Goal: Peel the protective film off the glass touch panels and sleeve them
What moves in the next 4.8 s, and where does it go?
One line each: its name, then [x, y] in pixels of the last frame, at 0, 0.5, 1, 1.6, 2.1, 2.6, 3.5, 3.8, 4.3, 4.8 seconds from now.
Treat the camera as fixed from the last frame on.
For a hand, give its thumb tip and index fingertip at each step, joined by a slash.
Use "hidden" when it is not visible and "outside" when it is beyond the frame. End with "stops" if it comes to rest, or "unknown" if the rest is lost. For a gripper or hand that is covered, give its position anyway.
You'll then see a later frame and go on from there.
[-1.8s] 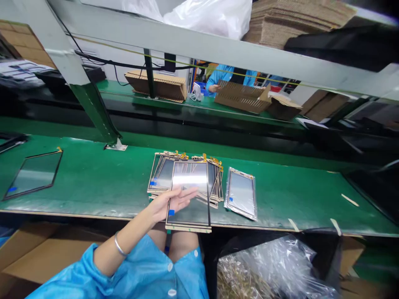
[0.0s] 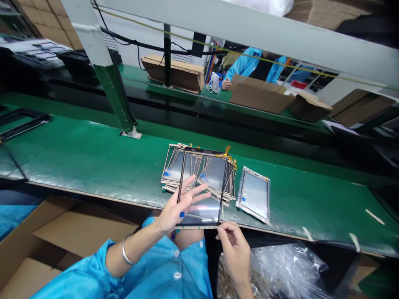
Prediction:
glass touch panel: [202, 189] [130, 151] [72, 160] stops
glass touch panel: [178, 166] [178, 166] [178, 166] [183, 159] [189, 200] [185, 220] [187, 224] [185, 231] [193, 225] [198, 196]
left hand: [191, 196]/[194, 177] [125, 157]/[117, 145] [87, 151]/[81, 142] [179, 154]/[179, 145] [185, 189]/[192, 178] [187, 212]/[199, 205] [188, 213]/[196, 211] [187, 223]/[200, 220] [192, 212]/[198, 211] [189, 192]/[196, 183]

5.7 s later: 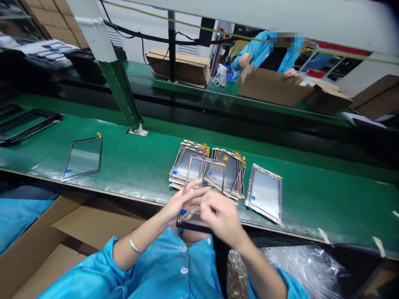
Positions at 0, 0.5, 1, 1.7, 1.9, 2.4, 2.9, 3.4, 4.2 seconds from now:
glass touch panel: [201, 193] [171, 189] [123, 155] stops
glass touch panel: [187, 162] [187, 162] [187, 162] [188, 162] [191, 166] [191, 214] [183, 227] [187, 228] [209, 188]
thin peel-off backing strip: hidden hidden hidden hidden hidden [166, 242] [149, 239] [151, 242] [201, 222]
left hand: [195, 190]/[201, 182] [163, 184]/[166, 172] [121, 153]/[109, 141] [187, 155]/[181, 143] [187, 162]/[183, 147] [189, 202]/[196, 191] [187, 221]/[202, 212] [190, 217]/[201, 209] [199, 187]/[204, 173]

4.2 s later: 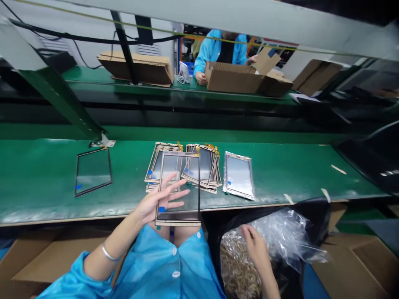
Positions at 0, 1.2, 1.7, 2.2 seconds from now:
glass touch panel: [179, 189] [181, 211] [42, 194] outside
left hand: [171, 189]/[176, 173] [168, 204]/[181, 190] [36, 189]/[33, 184] [72, 161]/[73, 155]

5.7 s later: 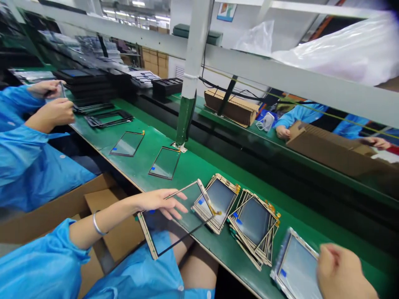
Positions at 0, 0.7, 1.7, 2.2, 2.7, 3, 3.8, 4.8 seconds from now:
glass touch panel: [178, 218] [188, 242] [212, 255] [208, 254] [230, 222] [238, 226] [230, 226] [221, 228]
thin peel-off backing strip: [148, 236] [154, 245] [179, 258] [174, 256] [208, 252] [217, 258] [211, 262] hidden
left hand: [181, 205]/[186, 202] [192, 239]/[202, 238] [211, 251]/[226, 257] [210, 247]/[220, 249] [216, 210]/[222, 204] [223, 212]/[229, 205] [221, 220]/[225, 207] [202, 201]/[219, 210]
right hand: [303, 239]/[308, 251] [229, 227]/[227, 232] [256, 247]/[247, 249] [252, 253]/[244, 256] unknown

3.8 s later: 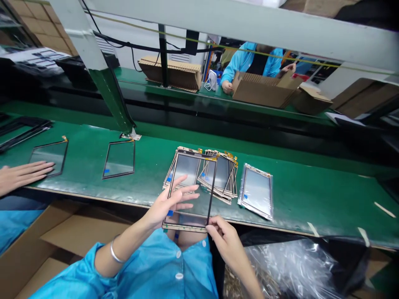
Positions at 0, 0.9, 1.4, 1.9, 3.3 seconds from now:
glass touch panel: [191, 192] [179, 198] [93, 182] [36, 152] [53, 154]
glass touch panel: [183, 168] [183, 168] [183, 168] [183, 168] [182, 192]
left hand: [182, 191]/[186, 177] [163, 182]/[183, 182] [106, 176]/[105, 170] [87, 145]/[86, 139] [180, 183]/[183, 176]

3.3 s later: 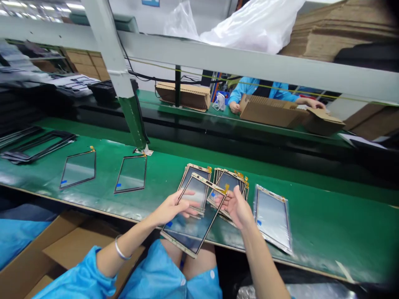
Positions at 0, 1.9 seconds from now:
glass touch panel: [194, 213] [193, 205]
left hand: [192, 204]/[194, 195] [186, 198]/[190, 185]
right hand: [233, 187]/[219, 197] [256, 277]/[251, 273]

